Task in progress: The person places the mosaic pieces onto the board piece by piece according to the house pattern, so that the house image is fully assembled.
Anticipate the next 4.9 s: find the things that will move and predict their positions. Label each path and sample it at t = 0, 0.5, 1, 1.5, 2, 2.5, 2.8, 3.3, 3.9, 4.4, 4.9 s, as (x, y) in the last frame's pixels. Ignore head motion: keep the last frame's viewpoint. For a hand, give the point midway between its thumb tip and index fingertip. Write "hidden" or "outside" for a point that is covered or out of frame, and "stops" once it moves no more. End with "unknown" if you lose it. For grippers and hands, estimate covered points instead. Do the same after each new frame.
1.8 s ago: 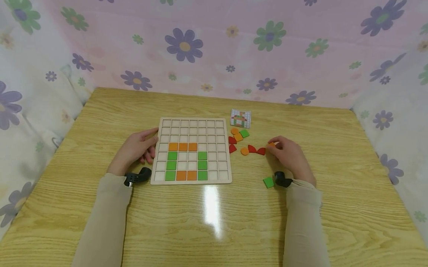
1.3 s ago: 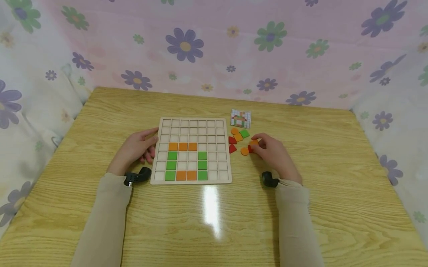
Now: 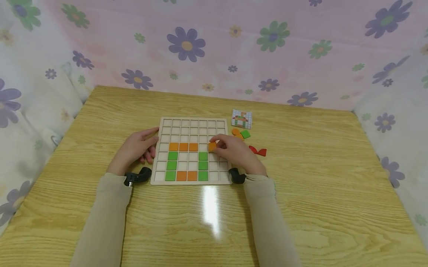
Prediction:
orange square tile: (212, 147) (205, 145) (203, 146) stops
right hand: (215, 147) (208, 145) (207, 147) (206, 147) (205, 146) (218, 145) (230, 144) (238, 149) (238, 152) (239, 152) (234, 146)

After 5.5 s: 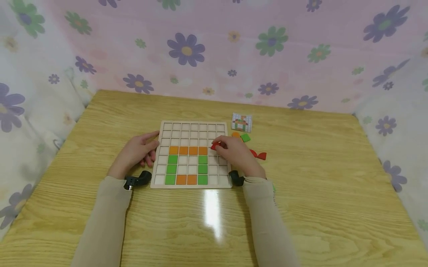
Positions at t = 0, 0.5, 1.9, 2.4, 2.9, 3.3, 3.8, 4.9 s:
red quarter-circle tile: (216, 146) (200, 146) (170, 151) (164, 150) stops
right hand: (217, 147) (203, 145) (173, 150) (166, 149) (166, 149) (166, 149) (166, 149) (217, 152)

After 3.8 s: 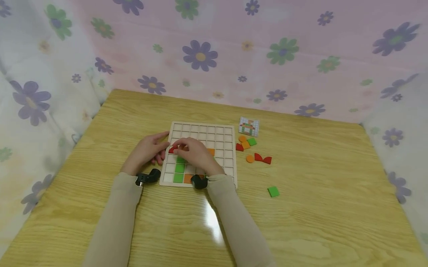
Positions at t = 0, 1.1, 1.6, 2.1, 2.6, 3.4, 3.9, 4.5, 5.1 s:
red quarter-circle tile: (258, 157) (258, 157) (258, 157) (258, 157) (257, 157) (249, 157) (250, 157) (248, 156) (240, 149)
orange round tile: (250, 159) (250, 159) (250, 159) (250, 159) (250, 158) (242, 161) stops
right hand: (176, 149) (224, 154) (244, 151) (258, 151) (261, 156) (258, 157) (251, 159) (252, 157) (243, 151)

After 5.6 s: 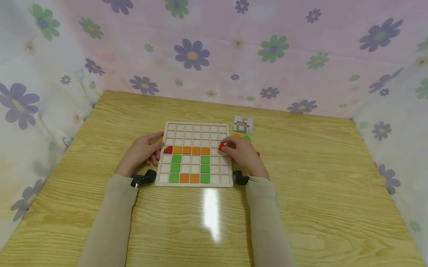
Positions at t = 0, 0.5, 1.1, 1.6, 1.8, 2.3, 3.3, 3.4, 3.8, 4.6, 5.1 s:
red quarter-circle tile: (222, 147) (215, 148) (213, 151) stops
right hand: (225, 147) (220, 148) (217, 150) (218, 151) (217, 150) (214, 150) (251, 169) (255, 172) (267, 186) (274, 191) (270, 187)

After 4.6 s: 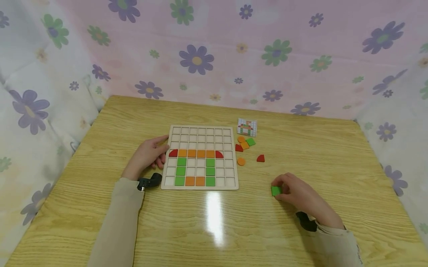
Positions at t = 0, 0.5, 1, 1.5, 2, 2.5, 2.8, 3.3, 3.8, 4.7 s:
green square tile: (276, 191) (273, 183) (257, 170) (230, 163) (212, 156) (203, 147) (198, 144) (192, 145) stops
right hand: (279, 193) (275, 189) (259, 175) (231, 165) (214, 156) (207, 149) (203, 144) (196, 142) (195, 144) (201, 143)

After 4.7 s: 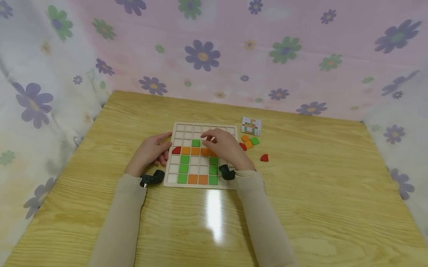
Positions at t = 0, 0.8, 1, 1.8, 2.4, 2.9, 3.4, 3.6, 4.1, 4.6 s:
orange square tile: (249, 144) (249, 144) (249, 144) (249, 144) (249, 147) (250, 146) (248, 139) (245, 140) (233, 140) (219, 143)

